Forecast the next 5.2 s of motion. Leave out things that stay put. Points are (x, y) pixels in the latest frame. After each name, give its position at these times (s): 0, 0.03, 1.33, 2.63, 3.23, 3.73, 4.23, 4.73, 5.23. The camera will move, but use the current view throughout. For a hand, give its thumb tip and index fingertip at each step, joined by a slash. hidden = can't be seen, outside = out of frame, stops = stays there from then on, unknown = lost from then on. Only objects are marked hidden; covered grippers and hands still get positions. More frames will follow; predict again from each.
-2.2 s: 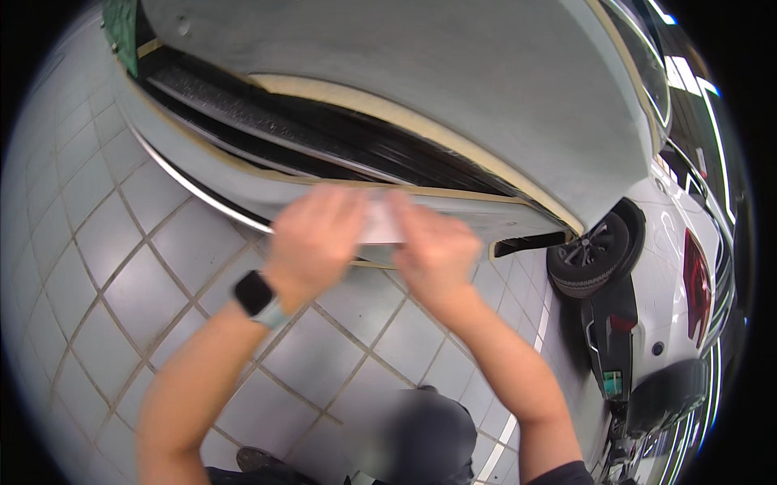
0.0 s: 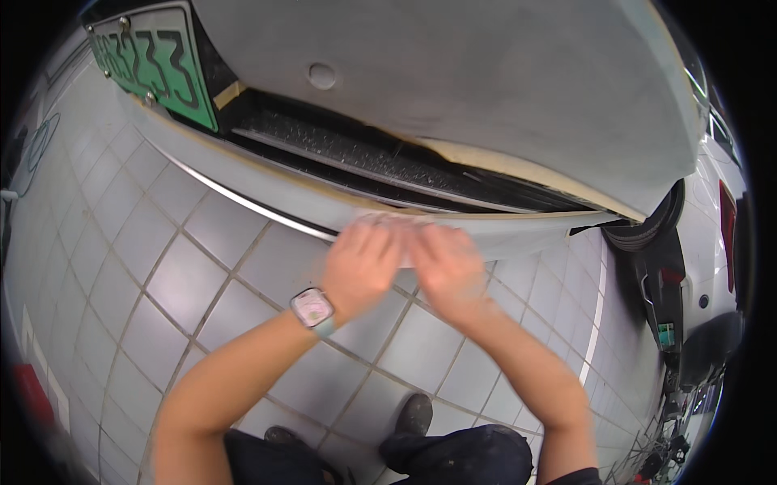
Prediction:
white sanding sponge pad: (401, 233) (416, 236) (342, 215) (321, 205) (147, 120) (155, 122) (163, 124) (128, 86) (129, 93)
left hand: (393, 255)/(398, 228) (412, 257)/(416, 233) (317, 241)/(327, 209) (307, 240)/(314, 218) (143, 141)/(149, 127) (163, 146)/(170, 130) (148, 146)/(155, 134) (118, 101)/(122, 92) (121, 101)/(123, 94)
right hand: (418, 262)/(409, 232) (435, 263)/(427, 234) (337, 235)/(335, 212) (327, 237)/(326, 216) (155, 141)/(158, 135) (176, 146)/(172, 133) (157, 144)/(157, 127) (126, 103)/(129, 99) (130, 101)/(133, 88)

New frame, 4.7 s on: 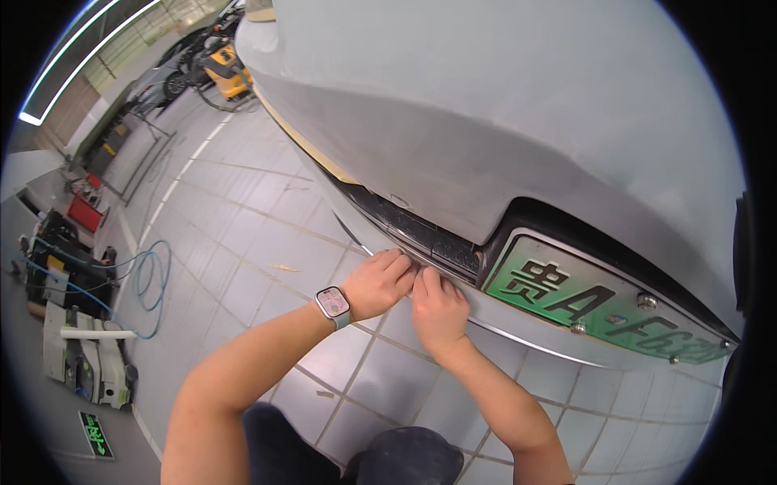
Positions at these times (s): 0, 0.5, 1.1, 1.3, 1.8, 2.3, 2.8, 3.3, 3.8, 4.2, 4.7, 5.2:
white sanding sponge pad: (413, 266) (430, 280) (344, 187) (343, 180) (333, 182) (311, 155) (260, 207) (254, 230) (297, 137) (301, 141) (322, 158) hidden
left hand: (408, 292)/(414, 279) (409, 289)/(411, 278) (325, 201)/(328, 188) (327, 206)/(331, 193) (318, 203)/(326, 186) (300, 171)/(306, 152) (236, 215)/(279, 178) (246, 226)/(273, 219) (313, 131)/(303, 122) (315, 127)/(307, 125) (339, 158)/(342, 159) (324, 151)/(329, 148)
right hand: (425, 292)/(428, 285) (433, 289)/(431, 270) (336, 199)/(352, 194) (336, 204)/(346, 194) (329, 202)/(335, 184) (311, 174)/(315, 156) (263, 225)/(257, 210) (278, 278)/(260, 252) (367, 376)/(362, 361) (375, 368)/(369, 358) (348, 345)/(345, 337) (362, 343)/(359, 335)

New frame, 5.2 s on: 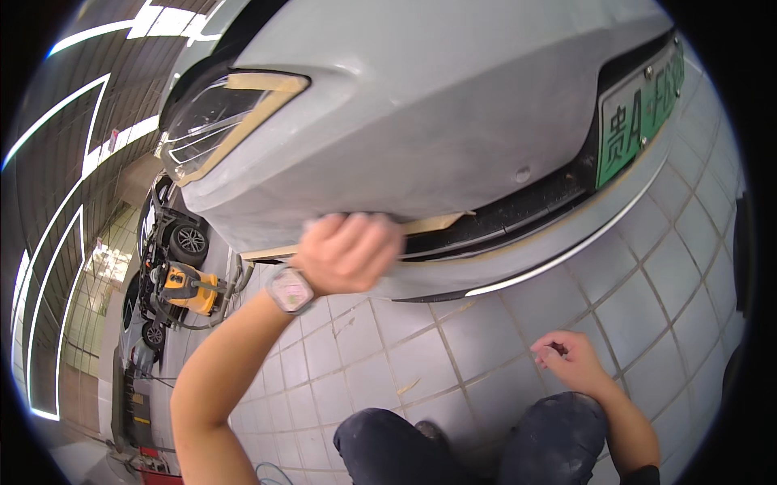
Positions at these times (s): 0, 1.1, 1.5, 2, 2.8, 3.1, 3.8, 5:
white sanding sponge pad: hidden (228, 253) (249, 260) (287, 261) (299, 264) (305, 261) (308, 268) (324, 277)
left hand: (389, 235)/(394, 225) (253, 254)/(250, 255) (254, 254)/(251, 254) (289, 254)/(278, 255) (300, 259)/(293, 258) (306, 260)/(304, 261) (306, 262)/(304, 263) (323, 275)/(325, 274)
right hand: (543, 353)/(534, 352) (346, 241)/(323, 238) (366, 240)/(347, 235) (388, 234)/(390, 226) (465, 193)/(453, 158) (371, 222)/(396, 204) (352, 230)/(372, 220) (453, 178)/(441, 155)

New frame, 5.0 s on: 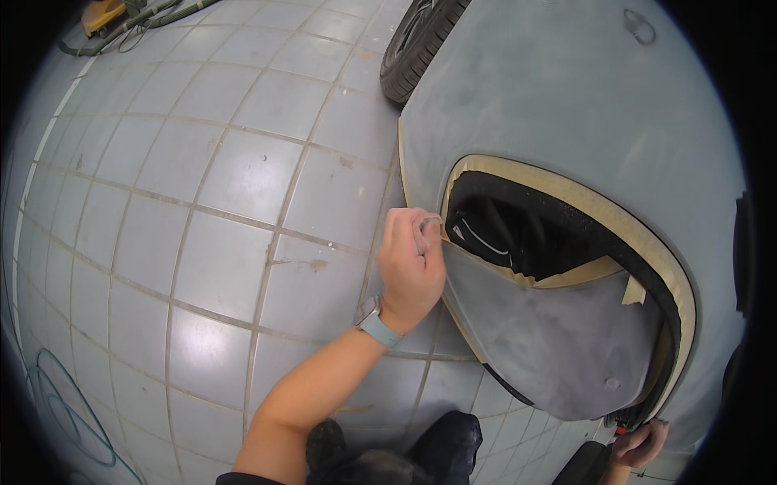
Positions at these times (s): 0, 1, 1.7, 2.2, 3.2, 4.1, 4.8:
white sanding sponge pad: (424, 232) (422, 209) (478, 379) (472, 288) (468, 269) (456, 260) (458, 323)
left hand: (430, 228)/(429, 227) (438, 201)/(433, 203) (469, 352)/(462, 340) (434, 310)/(470, 285) (461, 284)/(469, 255) (443, 276)/(453, 252) (426, 327)/(455, 289)
right hand: (649, 432)/(658, 423) (649, 435)/(659, 425) (488, 429)/(493, 407) (475, 291)/(460, 307) (494, 261)/(474, 287) (483, 258)/(461, 282) (464, 302)/(459, 313)

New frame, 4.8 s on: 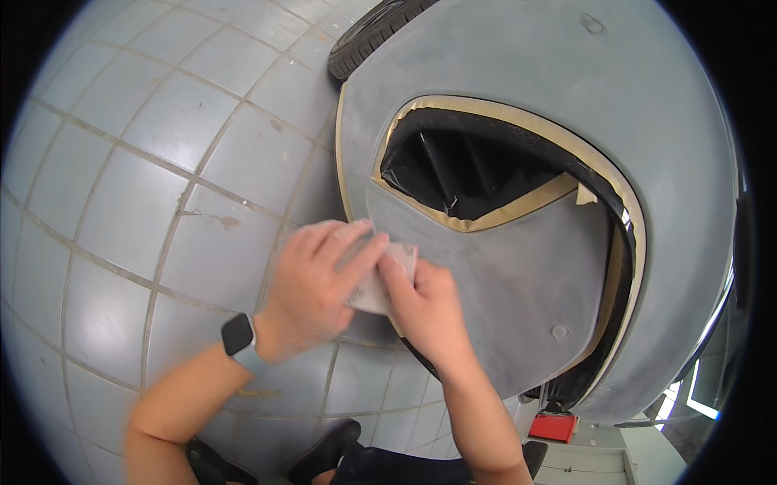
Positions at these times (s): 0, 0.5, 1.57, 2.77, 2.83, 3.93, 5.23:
white sanding sponge pad: (382, 276) (533, 255) (563, 222) (497, 247) (510, 244) (575, 230) (488, 255)
left hand: (345, 283)/(381, 236) (509, 274)/(514, 226) (550, 259)/(547, 215) (486, 262)/(480, 241) (513, 262)/(506, 240) (564, 257)/(568, 218) (497, 207)/(493, 222)
right hand: (391, 250)/(383, 269) (547, 323)/(540, 266) (587, 251)/(574, 226) (518, 270)/(509, 248) (539, 267)/(529, 243) (599, 249)/(587, 223) (605, 444)/(603, 446)

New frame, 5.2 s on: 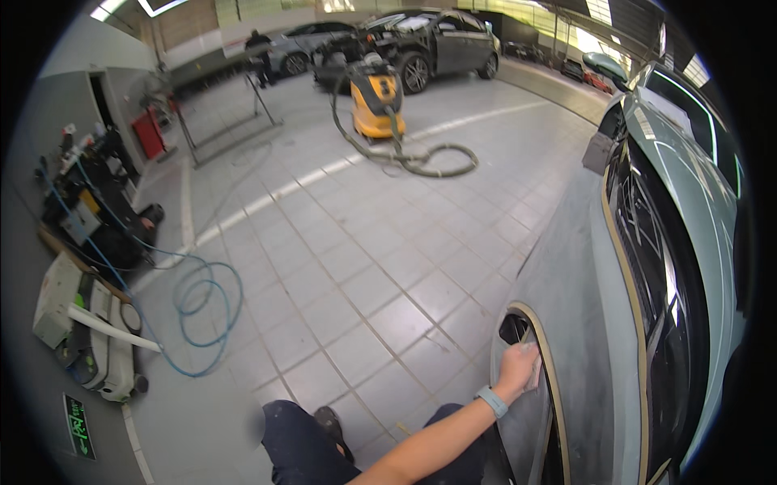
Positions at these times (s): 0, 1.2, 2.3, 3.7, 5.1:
white sanding sponge pad: (533, 369) (511, 347) (529, 355) (541, 365) (541, 401)
left hand: (537, 345)/(538, 354) (514, 320)/(515, 324) (537, 353)/(536, 357) (545, 367)/(539, 370) (545, 395)/(538, 399)
right hand: outside (490, 464)/(489, 461) (509, 474)/(506, 471) (508, 483)/(510, 477) (505, 478)/(509, 468)

